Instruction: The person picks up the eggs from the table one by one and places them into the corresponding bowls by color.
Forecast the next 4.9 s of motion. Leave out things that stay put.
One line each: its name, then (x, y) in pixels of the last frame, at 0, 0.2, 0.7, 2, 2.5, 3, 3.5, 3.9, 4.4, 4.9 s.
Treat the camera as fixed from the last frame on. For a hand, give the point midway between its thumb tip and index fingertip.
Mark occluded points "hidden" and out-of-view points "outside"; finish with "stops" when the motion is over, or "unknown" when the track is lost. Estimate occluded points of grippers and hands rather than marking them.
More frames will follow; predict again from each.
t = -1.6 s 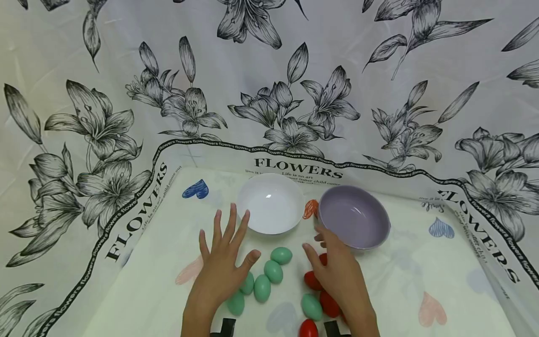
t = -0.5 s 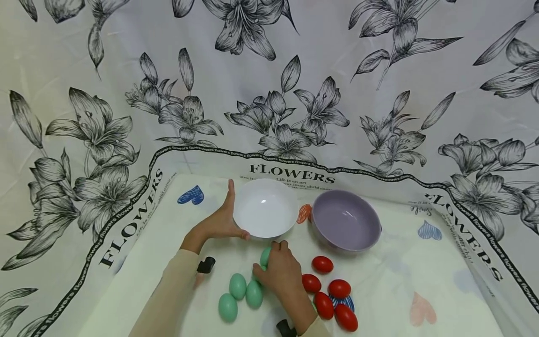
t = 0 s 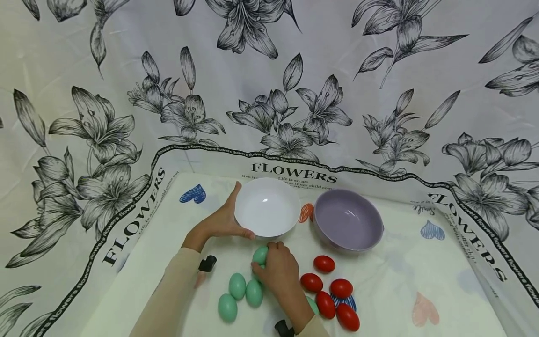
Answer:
mint green egg: (261, 256) (262, 254) (270, 231) (251, 203) (250, 204) (253, 206) (253, 220) stops
right hand: (256, 259) (257, 258) (264, 231) (247, 202) (247, 206) (250, 201) (253, 228) (262, 263) (262, 282) (262, 282)

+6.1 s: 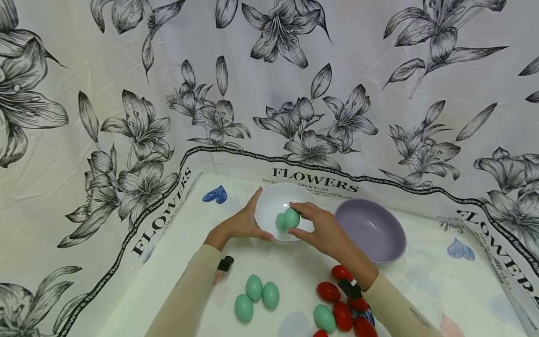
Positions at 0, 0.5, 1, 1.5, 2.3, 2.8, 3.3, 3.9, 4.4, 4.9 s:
mint green egg: (291, 218) (286, 217) (281, 217) (280, 217) (278, 221) stops
right hand: (283, 220) (278, 219) (273, 220) (272, 220) (270, 222) (271, 223) (274, 221) (276, 280) (262, 299) (261, 299)

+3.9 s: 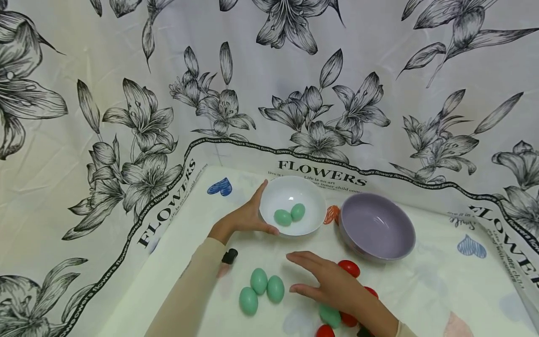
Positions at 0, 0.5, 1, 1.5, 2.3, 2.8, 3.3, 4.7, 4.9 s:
mint green egg: (275, 288) (275, 288) (275, 289) (276, 287) (299, 241) (308, 220) (306, 208) (288, 199) (287, 200)
right hand: (282, 276) (267, 294) (266, 293) (267, 291) (292, 244) (301, 223) (299, 209) (281, 199) (281, 201)

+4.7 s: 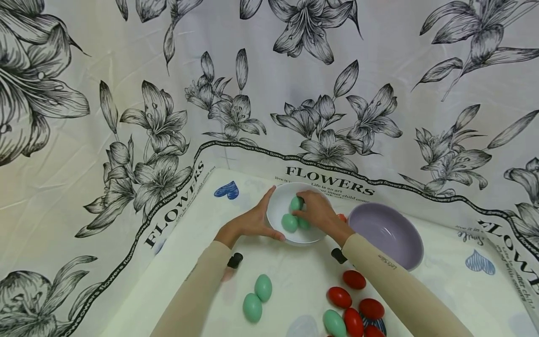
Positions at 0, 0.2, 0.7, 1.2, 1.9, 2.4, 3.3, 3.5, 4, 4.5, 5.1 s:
mint green egg: (264, 287) (264, 287) (264, 287) (264, 287) (264, 287) (264, 287) (264, 287) (263, 287) (264, 287) (272, 269) (299, 231)
right hand: (289, 205) (288, 206) (288, 209) (290, 207) (297, 208) (279, 251) (257, 293) (256, 290) (256, 291) (265, 272) (293, 234)

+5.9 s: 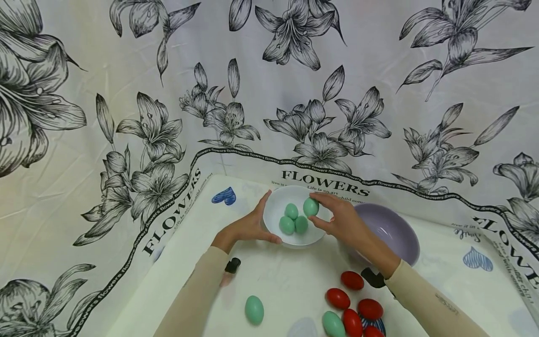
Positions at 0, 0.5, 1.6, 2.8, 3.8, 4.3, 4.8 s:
mint green egg: (334, 324) (334, 324) (334, 324) (334, 324) (333, 326) (335, 327) (336, 270)
right hand: (304, 209) (298, 207) (295, 212) (306, 278) (319, 331) (321, 334) (325, 274)

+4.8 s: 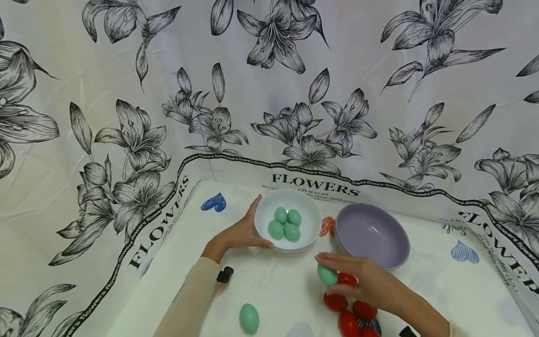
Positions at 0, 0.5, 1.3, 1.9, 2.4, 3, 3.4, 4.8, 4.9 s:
mint green egg: (328, 273) (330, 228) (326, 209) (316, 212) (309, 218) (305, 221) stops
right hand: (317, 279) (321, 229) (316, 210) (305, 212) (297, 221) (298, 227) (295, 229) (250, 311) (249, 313)

